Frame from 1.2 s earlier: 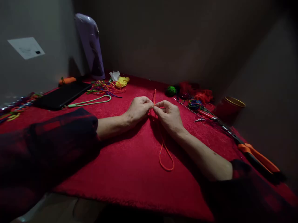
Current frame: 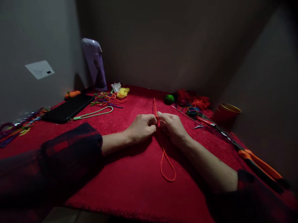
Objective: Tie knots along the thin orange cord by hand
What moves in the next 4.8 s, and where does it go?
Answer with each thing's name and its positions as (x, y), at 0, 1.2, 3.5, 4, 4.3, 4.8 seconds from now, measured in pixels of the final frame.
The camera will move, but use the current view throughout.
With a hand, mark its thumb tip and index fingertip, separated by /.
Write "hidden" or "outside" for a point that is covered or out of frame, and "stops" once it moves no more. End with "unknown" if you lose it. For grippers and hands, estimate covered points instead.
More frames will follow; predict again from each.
left hand: (153, 128)/(154, 129) (91, 103)/(80, 95) unknown

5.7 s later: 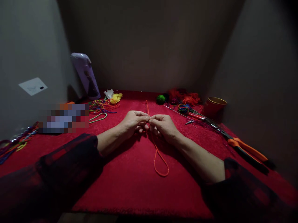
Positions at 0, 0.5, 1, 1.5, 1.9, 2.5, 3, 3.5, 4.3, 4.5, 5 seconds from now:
thin orange cord: (153, 138) (152, 138) (152, 139) (152, 139) (152, 139) (151, 138) (159, 134) (154, 129) stops
left hand: (150, 119)/(150, 118) (147, 116)/(147, 121) (145, 123)/(145, 121) (148, 117)/(144, 120) (148, 119)/(145, 121) (146, 119)/(145, 121) (144, 113)/(141, 114) (146, 112)/(144, 115) (152, 117)/(148, 117) stops
right hand: (148, 121)/(149, 125) (148, 121)/(151, 125) (149, 121)/(151, 125) (148, 122)/(151, 126) (148, 122)/(151, 126) (144, 122)/(151, 129) (155, 110)/(161, 122) (156, 109)/(155, 115) (151, 114)/(151, 120) (152, 114)/(152, 120) (150, 116)/(152, 123)

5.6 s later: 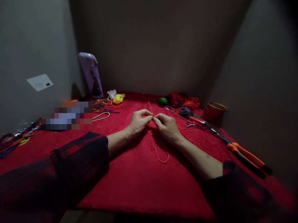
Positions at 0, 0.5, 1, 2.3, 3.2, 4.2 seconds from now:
right hand: (153, 118)/(153, 123) (154, 117)/(153, 121) (154, 107)/(153, 113) (147, 113)/(148, 111) (151, 109)/(153, 111) (152, 108)/(155, 108)

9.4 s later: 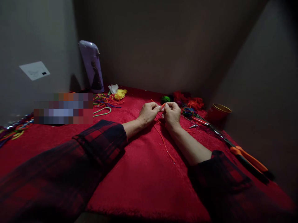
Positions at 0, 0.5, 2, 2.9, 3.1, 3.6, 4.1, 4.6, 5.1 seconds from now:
left hand: (161, 107)/(160, 111) (158, 107)/(158, 111) (153, 101)/(154, 104) (157, 102)/(157, 106) (157, 103)/(158, 107) (158, 104)/(158, 109) (160, 105)/(159, 110) (157, 102)/(156, 107) (156, 102)/(155, 107)
right hand: (165, 104)/(165, 105) (165, 102)/(165, 103) (158, 104)/(155, 108) (159, 102)/(158, 109) (158, 101)/(156, 106) (160, 101)/(157, 105) (162, 101)/(160, 106) (158, 102)/(154, 105) (158, 103)/(156, 107)

